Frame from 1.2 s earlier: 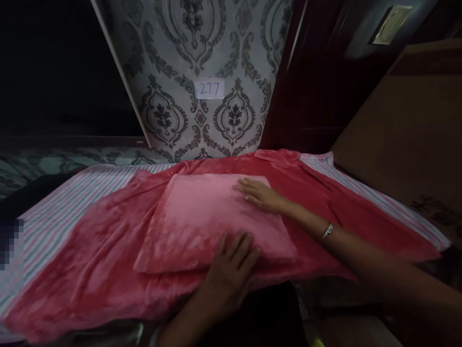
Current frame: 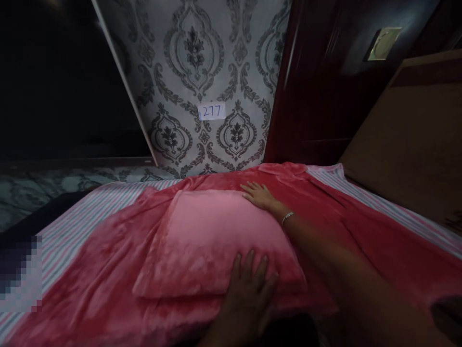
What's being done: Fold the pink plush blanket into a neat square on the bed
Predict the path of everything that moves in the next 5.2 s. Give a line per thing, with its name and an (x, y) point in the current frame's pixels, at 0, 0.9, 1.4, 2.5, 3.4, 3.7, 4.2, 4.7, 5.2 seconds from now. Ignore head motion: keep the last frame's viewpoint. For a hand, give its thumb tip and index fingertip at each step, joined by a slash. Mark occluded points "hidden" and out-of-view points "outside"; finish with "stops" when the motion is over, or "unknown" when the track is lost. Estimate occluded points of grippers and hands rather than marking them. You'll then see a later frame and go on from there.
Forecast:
left hand: (273, 306)/(276, 275) (250, 303)/(251, 270) (250, 305)/(251, 271) (210, 286)/(205, 262) (180, 291)/(183, 266) (181, 283)/(178, 259) (181, 282)/(177, 259) (175, 279)/(176, 257) (257, 298)/(262, 269)
right hand: (242, 194)/(241, 186) (221, 218)/(215, 204) (221, 211)/(217, 199) (191, 211)/(190, 200) (169, 250)/(163, 231) (168, 230)/(166, 216) (177, 207)/(177, 202) (191, 212)/(189, 199) (232, 244)/(220, 231)

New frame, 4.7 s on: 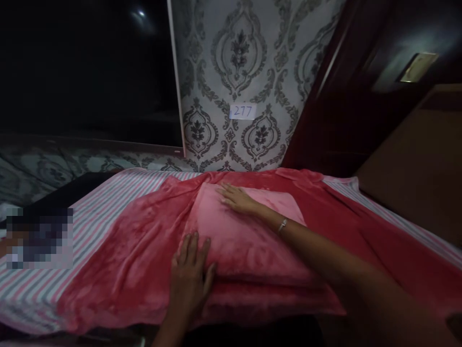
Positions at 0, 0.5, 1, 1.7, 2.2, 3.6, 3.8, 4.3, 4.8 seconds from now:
left hand: (207, 261)/(208, 240) (286, 287)/(294, 261) (284, 285)/(287, 262) (284, 283)/(289, 259) (309, 288)/(317, 260) (241, 246)/(239, 224) (237, 248)/(234, 226) (197, 251)/(194, 234) (186, 268)/(194, 241)
right hand: (220, 201)/(216, 190) (262, 235)/(248, 222) (256, 201)/(250, 191) (267, 198)/(261, 187) (272, 211)/(265, 200) (277, 244)/(272, 225) (277, 243)/(272, 224) (317, 255)/(311, 236) (312, 281)/(314, 252)

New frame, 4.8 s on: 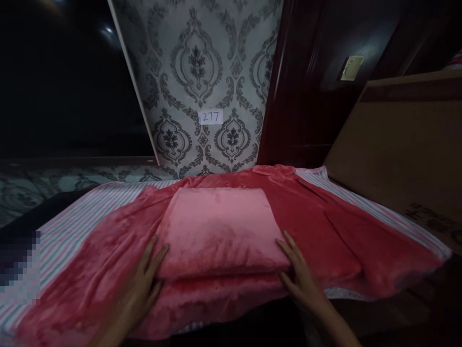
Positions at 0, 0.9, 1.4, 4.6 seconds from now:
folded pink plush blanket: (220, 229) (220, 229) (220, 229) (229, 239)
left hand: (159, 274)/(165, 246) (150, 270)/(159, 246) (144, 276)/(157, 249) (189, 231)/(190, 229)
right hand: (279, 267)/(279, 240) (286, 264)/(276, 241) (284, 261)/(278, 243) (273, 186)/(270, 187)

